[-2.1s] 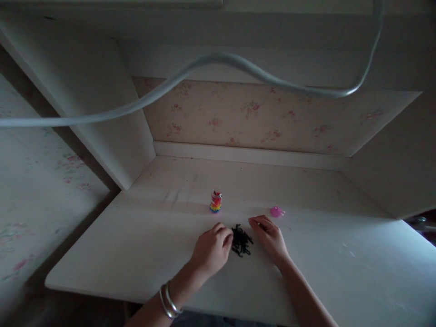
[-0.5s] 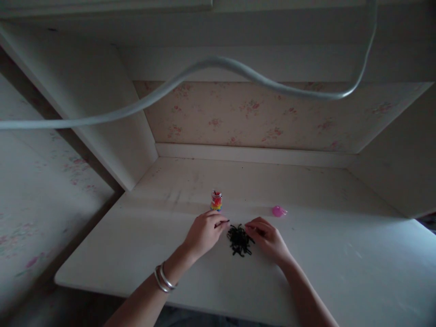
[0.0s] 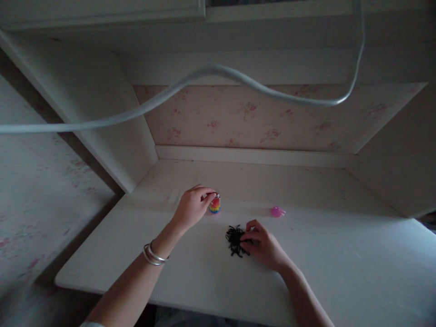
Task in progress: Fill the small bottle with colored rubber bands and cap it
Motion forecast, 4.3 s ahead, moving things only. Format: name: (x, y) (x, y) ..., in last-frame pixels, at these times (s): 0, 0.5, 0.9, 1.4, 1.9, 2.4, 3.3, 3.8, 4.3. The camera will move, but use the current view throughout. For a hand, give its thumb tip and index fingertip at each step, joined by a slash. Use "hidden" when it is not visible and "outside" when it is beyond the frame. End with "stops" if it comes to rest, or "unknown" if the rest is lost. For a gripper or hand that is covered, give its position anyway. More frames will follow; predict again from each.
black rubber band: hidden hidden hidden (248, 236) (248, 229) (221, 195) hidden hidden hidden
black rubber band: hidden hidden hidden hidden hidden hidden (223, 244) (211, 193) hidden
left hand: (214, 194)/(217, 193) (214, 188)/(215, 186) (211, 209)/(215, 209) (230, 254)/(232, 255) (227, 255)/(230, 256) (217, 250)/(223, 252) (219, 247)/(225, 247) (206, 196)/(209, 193) (206, 195)/(212, 188)
right hand: (243, 243)/(240, 243) (244, 242)/(240, 242) (243, 236)/(242, 241) (253, 240)/(249, 238) (250, 232)/(249, 234) (227, 193)/(226, 195) (239, 214)/(238, 217) (241, 259)/(238, 258) (246, 257)/(240, 256)

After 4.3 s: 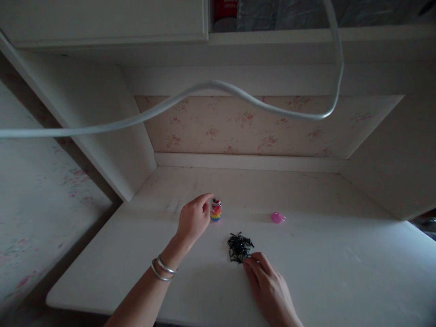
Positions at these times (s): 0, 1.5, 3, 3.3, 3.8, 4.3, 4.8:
black rubber band: (243, 261) (214, 199) hidden hidden hidden hidden hidden
black rubber band: hidden hidden hidden hidden (253, 240) (243, 230) (236, 223)
left hand: (207, 202)/(213, 196) (217, 266)/(222, 265) (211, 196)/(212, 197) (212, 198)/(214, 199) (209, 208)/(211, 208) (231, 263)/(233, 257) (225, 261)/(227, 263)
right hand: (249, 266)/(243, 265) (238, 210)/(236, 213) (255, 246)/(252, 245) (255, 246)/(252, 245) (259, 241)/(254, 242) (248, 228)/(248, 235) (239, 218)/(239, 224)

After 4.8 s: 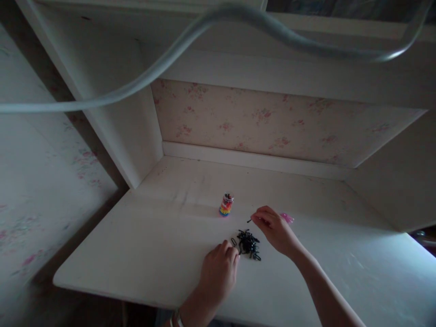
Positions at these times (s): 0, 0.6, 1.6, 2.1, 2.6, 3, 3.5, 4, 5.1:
black rubber band: (249, 221) (228, 193) hidden hidden hidden hidden hidden hidden hidden
black rubber band: hidden (238, 254) (235, 253) (232, 195) hidden hidden hidden hidden hidden
black rubber band: (234, 242) (234, 242) (234, 242) (234, 242) (235, 242) (236, 238) (234, 195) (227, 196) hidden
left hand: (235, 256)/(237, 258) (232, 254)/(235, 257) (229, 255)/(234, 259) (228, 199)/(229, 200) (230, 193)/(232, 197) (221, 194)/(222, 196) (222, 255)/(225, 260) (220, 256)/(224, 261) (236, 244)/(238, 248)
right hand: (255, 216)/(252, 222) (233, 193)/(229, 194) (244, 251)/(240, 245) (240, 248)/(237, 249) (241, 247)/(238, 247) (245, 245)/(240, 242) (243, 195)/(239, 195) (239, 193)/(229, 193) (262, 259)/(258, 257)

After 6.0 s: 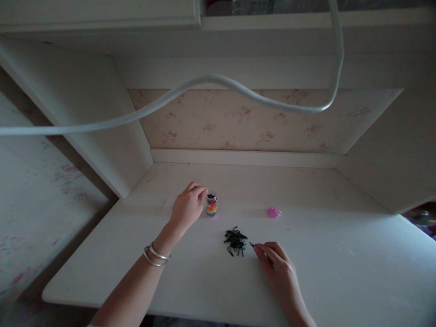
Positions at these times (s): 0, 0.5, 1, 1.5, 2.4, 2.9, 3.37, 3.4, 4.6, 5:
black rubber band: (252, 244) (248, 244) (227, 225) (210, 228) (210, 194) (208, 194) hidden hidden hidden hidden
black rubber band: hidden hidden hidden (210, 231) (210, 245) (210, 242) (203, 198) (204, 196) hidden hidden
left hand: (205, 191)/(208, 192) (204, 232)/(208, 234) (217, 242)/(218, 240) (210, 233)/(216, 237) (206, 248)/(209, 261) (206, 243)/(210, 252) (199, 203)/(201, 203) (199, 201)/(200, 201) (196, 200)/(211, 193) (198, 202)/(213, 198)
right hand: (259, 249)/(255, 250) (250, 235)/(250, 242) (228, 218)/(231, 230) (212, 222)/(213, 231) (212, 185)/(214, 192) (217, 188)/(218, 195) (252, 224)/(251, 231) (253, 226)/(253, 234) (259, 237)/(258, 246) (257, 237)/(257, 246)

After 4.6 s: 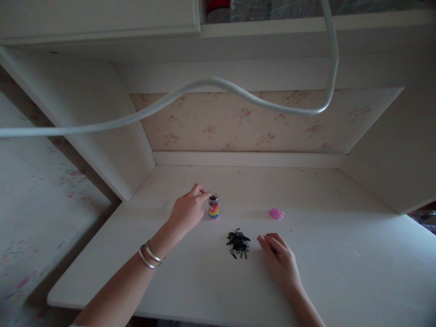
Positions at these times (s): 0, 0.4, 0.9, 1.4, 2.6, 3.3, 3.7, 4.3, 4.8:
black rubber band: hidden hidden hidden (246, 240) (209, 197) hidden hidden hidden hidden
black rubber band: hidden hidden hidden hidden hidden hidden (222, 240) (211, 194) (212, 193)
left hand: (197, 202)/(212, 195) (200, 203)/(214, 200) (200, 201)/(214, 196) (219, 252)/(227, 251) (227, 259)/(228, 258) (227, 255)/(229, 256) (218, 238)/(221, 240) (210, 189)/(210, 193) (207, 190)/(210, 192)
right hand: (261, 239)/(260, 248) (260, 238)/(259, 248) (252, 244)/(247, 238) (251, 239)/(247, 241) (212, 194)/(211, 198) (230, 205)/(228, 209) (248, 255)/(245, 258) (250, 261)/(245, 262) (257, 257)/(252, 258)

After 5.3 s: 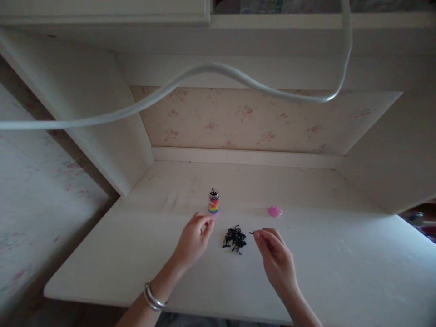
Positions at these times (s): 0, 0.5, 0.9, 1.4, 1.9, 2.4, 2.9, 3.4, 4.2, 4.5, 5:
black rubber band: (251, 233) (214, 189) hidden hidden hidden hidden hidden hidden hidden hidden hidden
black rubber band: hidden hidden hidden hidden hidden (223, 235) (213, 189) (213, 191) hidden hidden hidden
black rubber band: hidden hidden hidden hidden hidden (243, 249) (251, 250) (253, 249) (216, 190) (209, 192) (211, 191)
left hand: (213, 222)/(216, 221) (223, 258)/(228, 255) (223, 258)/(227, 251) (224, 252)/(227, 252) (220, 245)/(223, 248) (219, 233)/(220, 236) (209, 189)/(209, 189) (209, 189)/(211, 189) (197, 244)/(202, 250) (198, 247)/(203, 251) (199, 248)/(204, 253)
right hand: (257, 236)/(252, 237) (217, 188)/(216, 191) (218, 188)/(217, 191) (245, 228)/(243, 231) (246, 256)/(243, 254) (248, 253)/(244, 254) (257, 249)/(253, 252) (258, 247)/(254, 251) (219, 188)/(217, 191) (213, 191)/(211, 193) (228, 189)/(225, 194)

